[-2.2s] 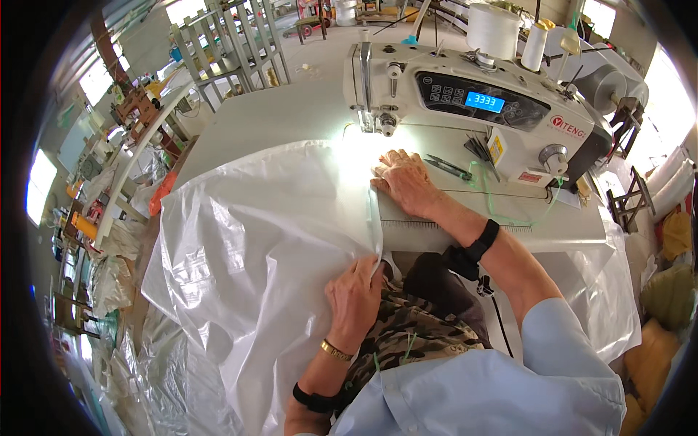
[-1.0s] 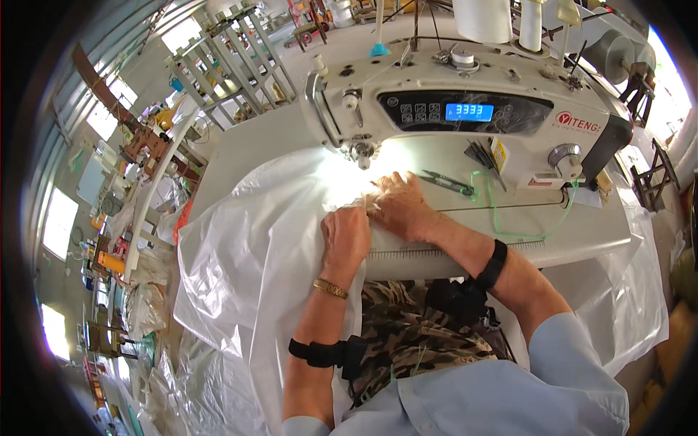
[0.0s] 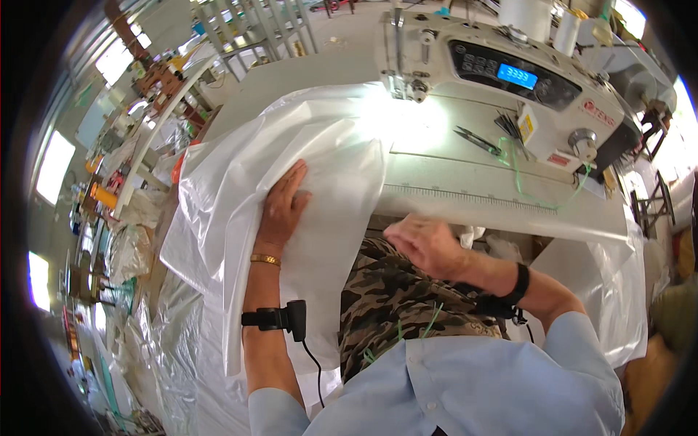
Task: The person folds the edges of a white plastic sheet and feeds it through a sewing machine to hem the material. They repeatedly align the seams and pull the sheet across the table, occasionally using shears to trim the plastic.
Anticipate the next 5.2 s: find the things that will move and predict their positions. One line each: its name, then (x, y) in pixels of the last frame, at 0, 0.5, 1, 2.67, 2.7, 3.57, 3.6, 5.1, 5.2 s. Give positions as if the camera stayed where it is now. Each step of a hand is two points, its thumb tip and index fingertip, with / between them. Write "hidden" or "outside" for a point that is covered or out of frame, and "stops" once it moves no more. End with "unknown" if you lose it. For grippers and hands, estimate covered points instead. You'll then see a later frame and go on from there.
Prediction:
white plastic sheet: (284, 202) (293, 189) (311, 189) (325, 207) (320, 208) (331, 217) (332, 219) (315, 233) (314, 232)
left hand: (307, 194)/(304, 167) (307, 188)/(308, 164) (305, 190)/(305, 165) (343, 258)/(348, 215) (335, 264)/(342, 221) (290, 210)/(272, 216) (292, 214)/(273, 218) (381, 282)/(379, 290) (387, 279)/(382, 287)
right hand: (393, 245)/(390, 235) (342, 274)/(347, 275) (413, 275)/(399, 265) (410, 297)/(407, 286) (411, 298)/(407, 288) (350, 218)/(345, 226) (347, 240)/(343, 250) (482, 250)/(489, 241) (477, 251)/(484, 247)

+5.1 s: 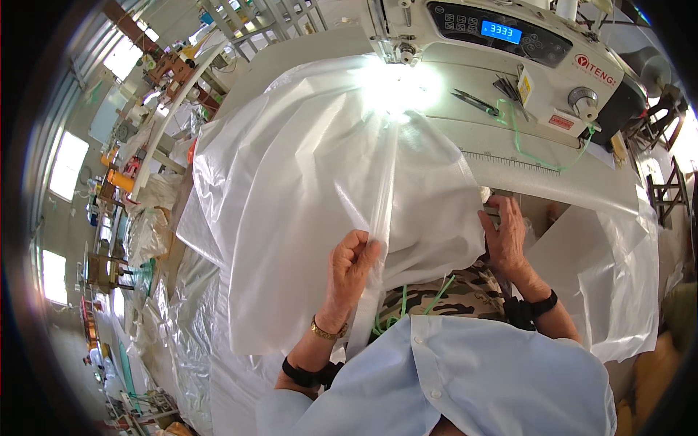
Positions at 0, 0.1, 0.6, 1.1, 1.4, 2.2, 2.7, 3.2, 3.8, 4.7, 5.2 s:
white plastic sheet: (311, 191) (313, 193) (299, 197) (301, 187) (290, 165) (265, 211) (266, 210) (265, 210) (281, 199) (296, 161) (285, 146)
left hand: (375, 239)/(374, 248) (380, 236)/(376, 245) (390, 238)/(385, 242) (366, 235)/(361, 245) (318, 202)/(313, 203) (385, 252)/(385, 247) (376, 234)/(371, 214) (375, 227)/(371, 211) (374, 238)/(370, 219) (378, 220)/(380, 220) (390, 152)/(383, 157)
right hand: (483, 214)/(490, 205) (479, 216)/(486, 212) (400, 278)/(411, 271) (371, 292)/(370, 277) (329, 241)/(317, 218) (390, 191)/(389, 181) (395, 185)/(393, 174) (394, 182)/(397, 173) (404, 146)/(404, 132) (394, 129)/(403, 110) (403, 137)/(403, 106)

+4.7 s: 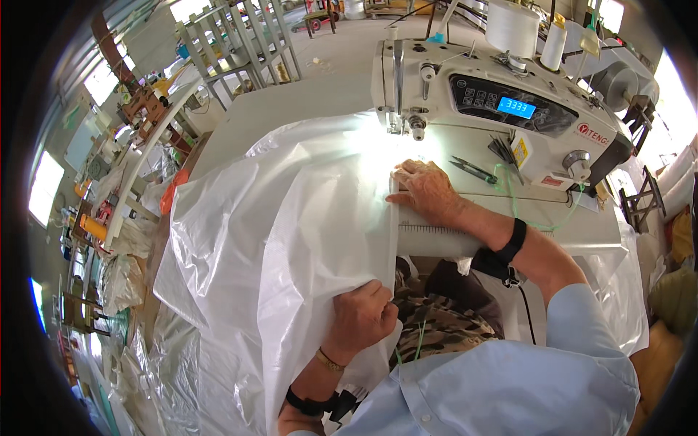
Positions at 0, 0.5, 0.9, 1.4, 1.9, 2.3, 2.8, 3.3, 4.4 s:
white plastic sheet: (289, 240) (277, 223) (269, 248) (268, 266) (270, 266) (269, 268) (263, 276) stops
left hand: (384, 301)/(386, 301) (391, 229)/(383, 234) (395, 184)/(391, 188) (369, 226)/(349, 208) (368, 225)/(347, 205) (364, 228)/(341, 202) (364, 231)/(341, 205) (360, 233)/(337, 207) (359, 230)/(335, 206)
right hand: (390, 200)/(397, 178) (401, 211)/(398, 174) (409, 201)/(395, 180) (423, 177)/(406, 159) (426, 168)/(411, 150) (421, 173)/(408, 151) unknown

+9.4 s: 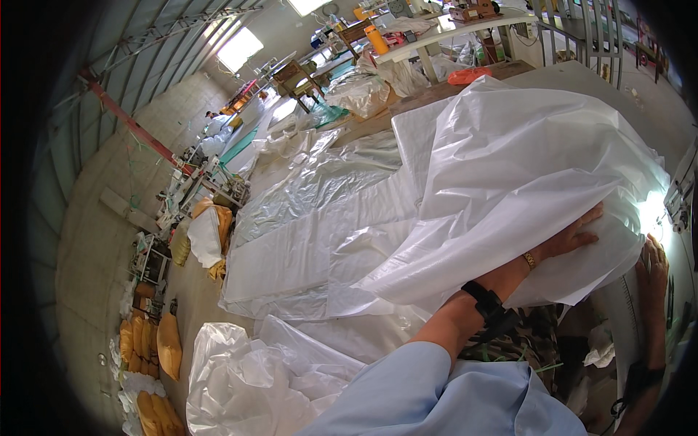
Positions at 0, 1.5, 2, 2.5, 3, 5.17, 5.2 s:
white plastic sheet: (515, 187) hidden (515, 188) (515, 191) (539, 194) (588, 255) (589, 257)
right hand: (643, 265)/(650, 239) (644, 264)/(650, 240) (643, 264)/(649, 238) (648, 272)/(654, 246) (625, 288)/(634, 272) (583, 299)/(571, 301) (576, 312)/(562, 316)

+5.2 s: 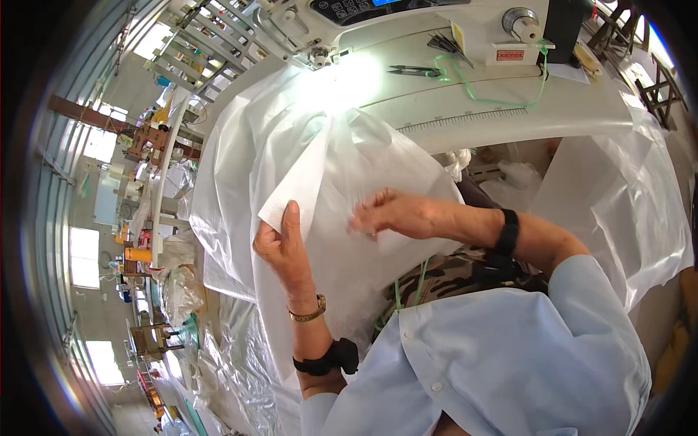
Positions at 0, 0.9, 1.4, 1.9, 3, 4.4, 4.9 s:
white plastic sheet: (305, 191) (307, 212) (311, 218) (314, 220) (301, 219) (293, 213) (287, 212)
left hand: (290, 202)/(292, 198) (357, 255)/(356, 236) (391, 254)/(394, 243) (334, 324)/(335, 324) (379, 220)/(374, 222) (334, 220)/(331, 232) (360, 227)/(365, 234)
right hand: (355, 214)/(359, 227) (382, 259)/(405, 274) (413, 239)/(428, 266) (420, 233)/(432, 263) (401, 251)/(423, 260) (429, 241)/(421, 241) (383, 289)/(390, 278)

